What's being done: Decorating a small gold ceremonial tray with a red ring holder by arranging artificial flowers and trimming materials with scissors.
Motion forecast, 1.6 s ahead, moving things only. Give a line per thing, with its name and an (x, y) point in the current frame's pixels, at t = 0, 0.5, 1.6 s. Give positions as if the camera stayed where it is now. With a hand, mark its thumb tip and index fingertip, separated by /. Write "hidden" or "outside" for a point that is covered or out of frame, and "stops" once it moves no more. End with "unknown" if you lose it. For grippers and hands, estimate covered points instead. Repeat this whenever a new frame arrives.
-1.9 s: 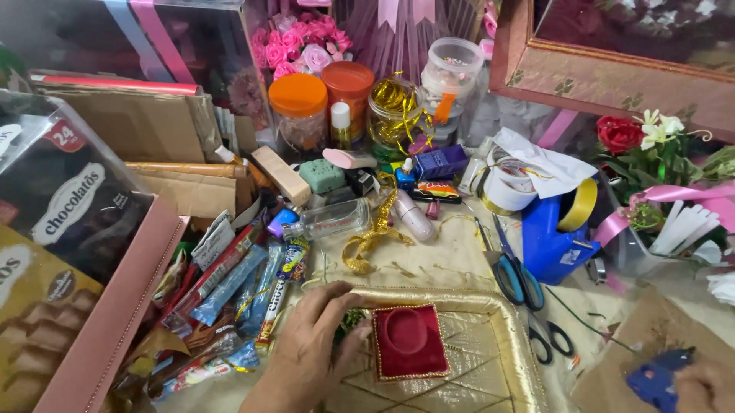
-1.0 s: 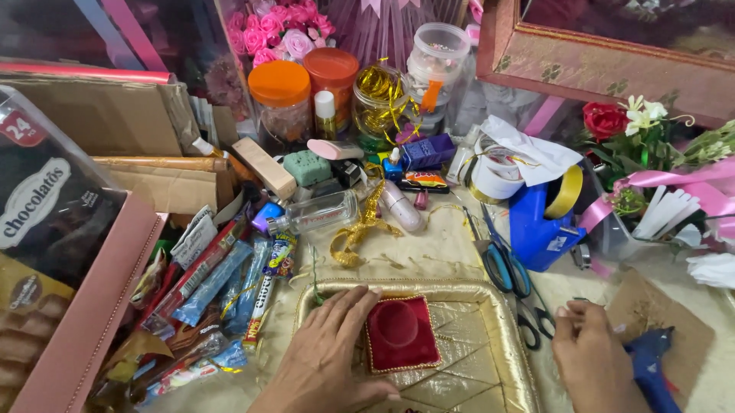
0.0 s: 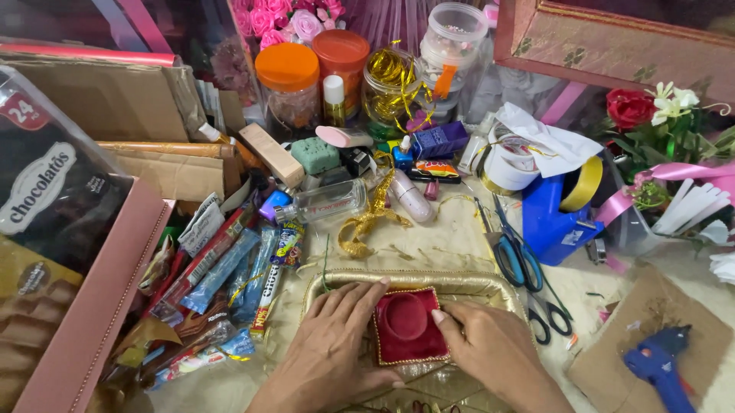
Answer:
left hand: (405, 385)/(383, 282) (395, 369)/(373, 270) (324, 284)/(318, 263)
right hand: (436, 316)/(445, 322) (444, 312)/(434, 272) (466, 329)/(466, 261)

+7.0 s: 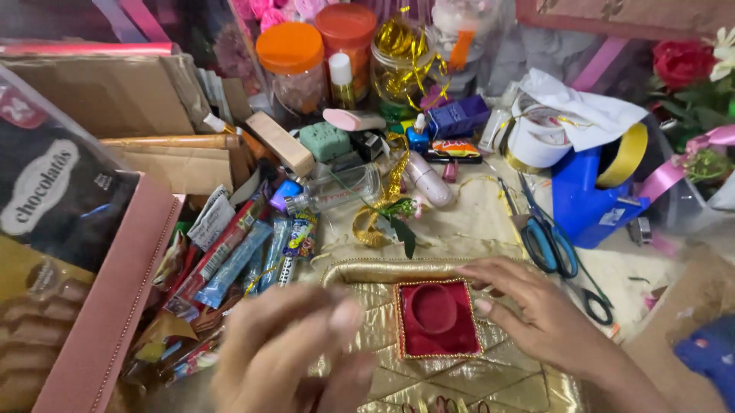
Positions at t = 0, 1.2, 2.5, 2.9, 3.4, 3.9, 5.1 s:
artificial flower sprig with leaves: (399, 218) (399, 218) (399, 218) (405, 211) (393, 216) (460, 195) (485, 195)
red velvet ring holder: (436, 319) (445, 313) (444, 306) (445, 305) (449, 306) (452, 310) (443, 301)
left hand: (370, 341)/(349, 307) (410, 299)/(420, 276) (435, 327)/(425, 269) (429, 322)/(426, 271) (437, 338)/(429, 270) (430, 362)/(431, 274) (284, 294)/(283, 261)
right hand: (479, 302)/(455, 270) (480, 296)/(459, 271) (469, 235)/(454, 224) (413, 242)/(421, 233) (391, 255)/(377, 247) (454, 209)/(449, 189) (500, 269)/(488, 239)

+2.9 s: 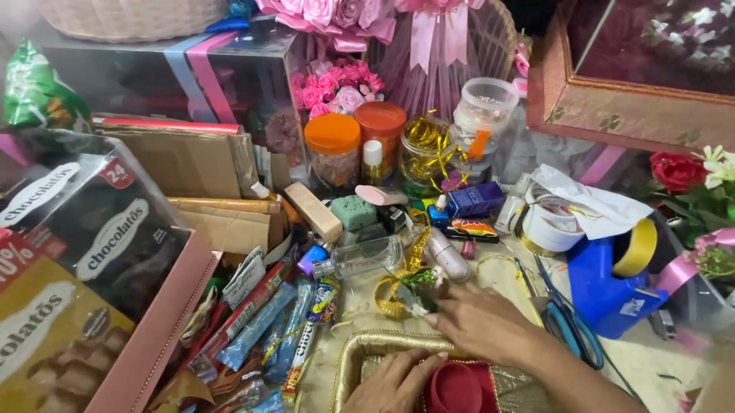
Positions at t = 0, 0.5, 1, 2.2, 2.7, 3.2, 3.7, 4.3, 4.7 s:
artificial flower sprig with leaves: (420, 287) (409, 291) (474, 274) (495, 276) stops
thin gold twist tie: (281, 342) (281, 342) (281, 342) hidden hidden (442, 215) (521, 340) (497, 330) (505, 322)
left hand: (443, 409)/(440, 351) outside/(444, 350) outside/(447, 354) (294, 364)/(297, 328) (295, 317)/(292, 328) (437, 221)/(438, 216) (500, 320)/(506, 327) (459, 332)/(459, 338) (432, 328)/(445, 334)
right hand: (428, 319)/(435, 310) (406, 331)/(392, 322) (468, 288)/(462, 267) (516, 354)/(501, 320) (511, 357)/(495, 326) (514, 355)/(501, 325) (521, 344)/(508, 310) (531, 338)/(536, 346) (570, 315)/(568, 338)

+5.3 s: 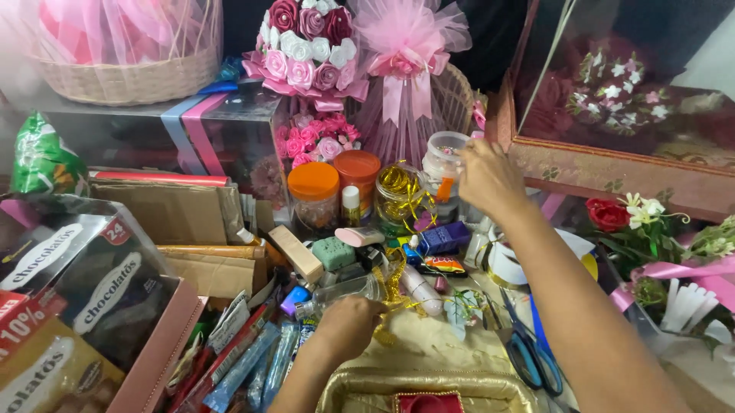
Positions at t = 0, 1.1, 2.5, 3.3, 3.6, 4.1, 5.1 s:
clear plastic tub of pins: (448, 155) (436, 295) (393, 330) stops
small pink flower pin: hidden (429, 305) (429, 305) hidden hidden (431, 340) outside
left hand: (377, 314)/(388, 316) (394, 324)/(395, 258) (380, 337)/(376, 300) (392, 320)/(385, 331) (388, 332)/(390, 331) (426, 351)/(425, 327) outside
right hand: (466, 169)/(460, 151) (473, 335)/(465, 315) (443, 363)/(424, 342) (441, 359)/(425, 339) (440, 359)/(424, 338) (441, 347)/(439, 350) outside

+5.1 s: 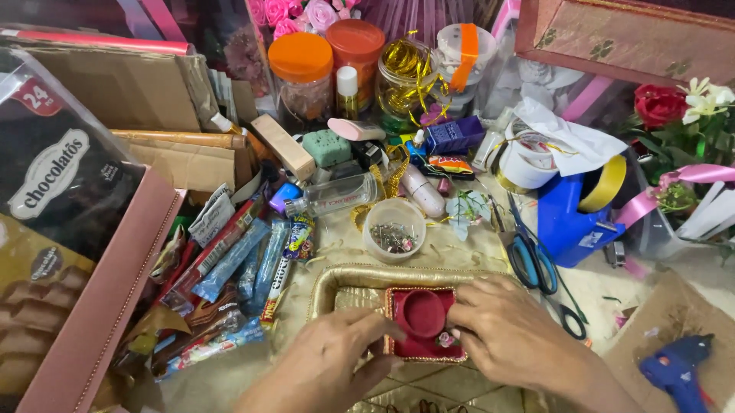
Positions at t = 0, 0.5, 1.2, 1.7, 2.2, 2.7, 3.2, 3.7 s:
left hand: (394, 359)/(402, 337) (426, 396)/(425, 338) (420, 393)/(411, 339) (399, 370)/(394, 327) (387, 296)/(387, 258) (386, 273)/(385, 232) (324, 235)/(323, 208) (380, 226)/(383, 221)
right hand: (452, 335)/(459, 338) (470, 340)/(448, 323) (453, 343)/(454, 332) (442, 347)/(449, 318) (449, 347)/(449, 332) (477, 338)/(468, 323) (450, 358)/(447, 349) (458, 344)/(458, 335)

